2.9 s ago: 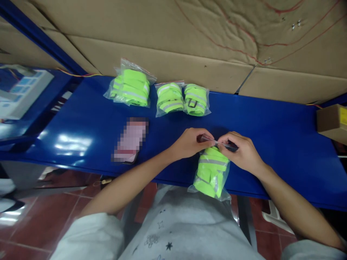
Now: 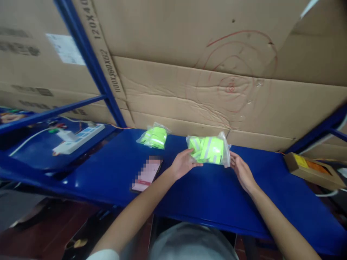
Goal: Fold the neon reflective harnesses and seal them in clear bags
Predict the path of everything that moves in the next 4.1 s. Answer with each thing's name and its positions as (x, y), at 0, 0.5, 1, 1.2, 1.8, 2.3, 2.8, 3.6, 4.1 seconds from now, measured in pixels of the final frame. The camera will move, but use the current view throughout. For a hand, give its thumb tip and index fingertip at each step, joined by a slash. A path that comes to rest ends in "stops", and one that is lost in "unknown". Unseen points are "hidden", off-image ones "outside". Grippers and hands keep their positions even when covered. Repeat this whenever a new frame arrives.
neon reflective harness with black buckle: (208, 150) (210, 160) (209, 161) (208, 163) (207, 165) (201, 162) (202, 164) (204, 165) (204, 168)
clear zip bag: (210, 150) (212, 161) (211, 162) (210, 164) (210, 166) (204, 163) (203, 165) (206, 165) (208, 169)
left hand: (195, 149)/(198, 150) (201, 155)/(199, 151) (197, 155)/(195, 147) (197, 157)/(196, 148) (206, 166)/(204, 162) (218, 180)/(212, 178) (212, 179)/(210, 182) (208, 169)/(206, 173) (205, 187)/(213, 160)
right hand: (233, 157)/(226, 153) (229, 163)/(225, 165) (226, 165)/(223, 167) (223, 166)/(220, 168) (217, 172)/(218, 175) (216, 175)/(215, 178) (214, 178)/(217, 182) (218, 174)/(216, 172) (215, 173)/(216, 165)

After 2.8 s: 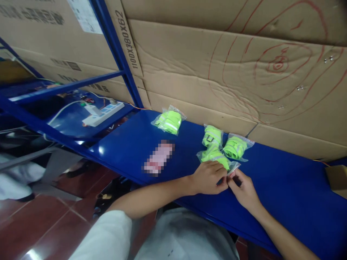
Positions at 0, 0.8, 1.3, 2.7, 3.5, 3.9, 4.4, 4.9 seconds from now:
neon reflective harness with black buckle: (215, 158) (221, 160) (220, 162) (224, 168) (227, 171) (241, 161) (262, 155) (248, 166)
clear zip bag: (218, 160) (222, 161) (224, 165) (230, 169) (233, 173) (229, 159) (194, 126) (203, 126)
left hand: (225, 178)/(222, 180) (223, 167)/(220, 170) (216, 183)/(231, 157) (222, 181)/(229, 161) (222, 183)/(235, 167) (216, 159)/(220, 143) (199, 136)/(191, 119) (239, 184)/(238, 155)
right hand: (227, 176)/(230, 181) (235, 175)/(232, 171) (230, 172)/(232, 162) (230, 178)/(228, 164) (227, 176)/(226, 166) (246, 166)/(242, 163) (271, 157)/(265, 154) (243, 167)/(247, 158)

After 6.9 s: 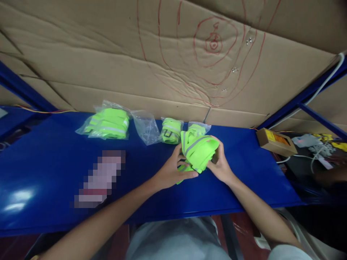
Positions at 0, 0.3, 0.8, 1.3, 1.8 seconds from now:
neon reflective harness with black buckle: (197, 153) (197, 164) (189, 148) (190, 148) (195, 153)
left hand: (197, 172)/(188, 145) (192, 164)/(190, 161) (184, 154)/(180, 144) (169, 140)/(156, 126) (163, 129)/(161, 136)
right hand: (201, 161)/(209, 138) (202, 165)/(203, 151) (208, 151)/(209, 138) (225, 136)/(214, 141) (244, 129)/(241, 141)

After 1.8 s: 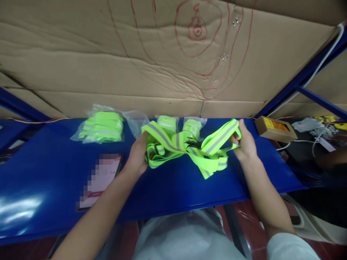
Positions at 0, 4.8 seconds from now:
neon reflective harness with black buckle: (190, 148) (179, 153)
right hand: (238, 119)/(237, 132) (198, 161)/(190, 151)

